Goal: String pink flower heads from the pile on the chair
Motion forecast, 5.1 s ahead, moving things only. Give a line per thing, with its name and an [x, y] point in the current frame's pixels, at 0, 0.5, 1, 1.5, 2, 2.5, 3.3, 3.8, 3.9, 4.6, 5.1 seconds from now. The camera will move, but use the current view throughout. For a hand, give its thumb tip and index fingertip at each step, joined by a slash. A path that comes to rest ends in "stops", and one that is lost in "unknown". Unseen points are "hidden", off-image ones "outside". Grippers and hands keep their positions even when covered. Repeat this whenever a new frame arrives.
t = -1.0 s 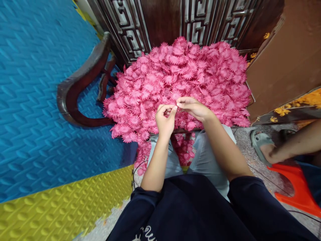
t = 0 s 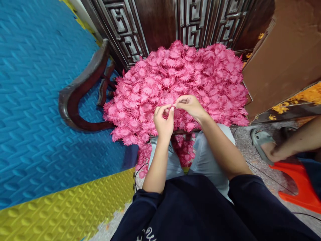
small stack of pink flower heads: [174, 106] [175, 107] [185, 98] [173, 102] [169, 107] [169, 107] [174, 108] [181, 103] [189, 98] [169, 107] [170, 106]
left hand: [172, 108]/[172, 106] [174, 108]/[175, 108] [164, 107]/[164, 108] [164, 107]/[165, 107] [169, 108]/[169, 107] [168, 109]/[169, 108] [172, 109]/[172, 109] [164, 110]/[165, 113] [156, 110]/[157, 113] [167, 109]/[168, 108] [165, 106]/[166, 109]
right hand: [175, 106]/[175, 105] [175, 108]/[175, 106] [185, 93]/[188, 94] [174, 102]/[175, 94] [170, 107]/[170, 106] [170, 108]/[170, 108] [172, 108]/[174, 110] [183, 98]/[183, 98] [191, 92]/[188, 94] [168, 110]/[167, 106] [171, 106]/[174, 106]

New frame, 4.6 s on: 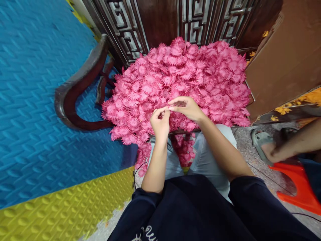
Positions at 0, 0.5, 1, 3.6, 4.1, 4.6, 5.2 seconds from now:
small stack of pink flower heads: [170, 106] [171, 105] [192, 89] hidden hidden hidden hidden
thick stack of pink flower heads: hidden hidden hidden hidden hidden [183, 66] [174, 70]
left hand: [167, 109]/[169, 108] [166, 106]/[166, 109] [154, 101]/[144, 94] [183, 120]/[183, 118] [184, 120]/[183, 118] [184, 120]/[183, 122] [183, 122]/[182, 121]
right hand: [169, 110]/[168, 105] [172, 106]/[175, 106] [193, 87]/[193, 86] unknown

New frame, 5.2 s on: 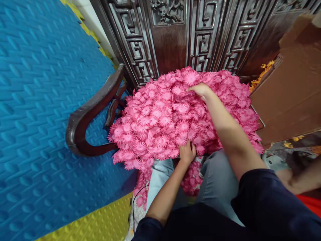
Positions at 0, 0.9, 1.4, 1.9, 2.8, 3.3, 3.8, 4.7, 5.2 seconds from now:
thick stack of pink flower heads: [185, 96] [183, 112] [186, 118] hidden hidden hidden [178, 138] [182, 143] [184, 141]
left hand: [192, 145]/[190, 143] [182, 119]/[173, 113] [173, 110]/[170, 122] [173, 108]/[171, 113] [171, 114]/[161, 109] [172, 130]/[171, 128] unknown
right hand: [186, 92]/[189, 88] [184, 106]/[184, 104] [188, 115]/[188, 113] [196, 103]/[196, 102] unknown

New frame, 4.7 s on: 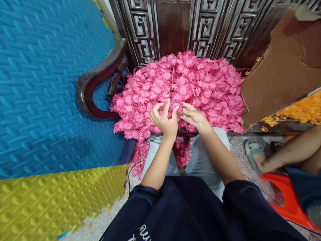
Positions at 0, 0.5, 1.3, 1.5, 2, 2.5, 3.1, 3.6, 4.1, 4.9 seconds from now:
thick stack of pink flower heads: [175, 109] [177, 109] [177, 107] [177, 106] [181, 107] [181, 110] [176, 108] [173, 109] [180, 108] [187, 104]
left hand: [178, 106]/[170, 101] [178, 106]/[174, 103] [173, 106]/[172, 105] [173, 106]/[169, 102] [176, 107]/[168, 103] [179, 110]/[175, 104] [178, 114]/[176, 104] [173, 110]/[170, 103] [179, 109]/[173, 103] [183, 105]/[178, 102]
right hand: [182, 111]/[181, 106] [183, 112]/[181, 106] [183, 110]/[177, 102] [183, 107]/[176, 102] [186, 102]/[179, 107] [182, 108]/[176, 106] [179, 109]/[176, 107] [176, 107]/[177, 110] [183, 105]/[183, 105] [193, 97]/[193, 99]

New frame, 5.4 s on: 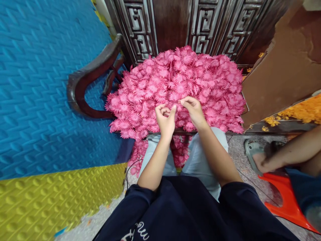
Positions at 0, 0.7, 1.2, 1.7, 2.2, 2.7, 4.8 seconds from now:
thick stack of pink flower heads: [178, 104] [176, 104] [174, 106] [170, 108] [164, 113] hidden hidden
left hand: [176, 105]/[166, 106] [175, 107]/[173, 107] [164, 108]/[165, 110] [170, 107]/[167, 106] [165, 113]/[164, 110] [168, 131]/[162, 129] [192, 80]/[188, 86]
right hand: [181, 101]/[181, 103] [179, 103]/[178, 102] [180, 105]/[181, 104] [173, 106]/[174, 103] [180, 104]/[180, 101] [178, 91]/[179, 89] [190, 85]/[189, 88]

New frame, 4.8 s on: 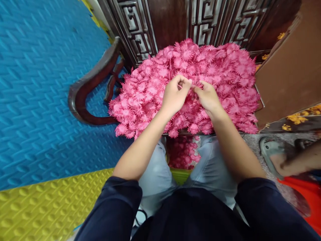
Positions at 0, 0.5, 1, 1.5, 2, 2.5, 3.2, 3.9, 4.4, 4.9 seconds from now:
layered pink flower heads: [193, 85] [173, 93] [180, 90] [188, 86] [181, 87] [175, 86] [178, 84] [182, 85] [180, 85] [178, 87]
left hand: [191, 79]/[187, 87] [171, 91]/[168, 92] [142, 76]/[144, 78] [188, 87]/[186, 86] [181, 87]/[180, 90] [171, 83]/[172, 89] [166, 78]/[169, 86] [151, 82]/[146, 79] [179, 86]/[179, 87] [176, 88]/[177, 89]
right hand: [191, 84]/[190, 87] [172, 93]/[176, 93] unknown

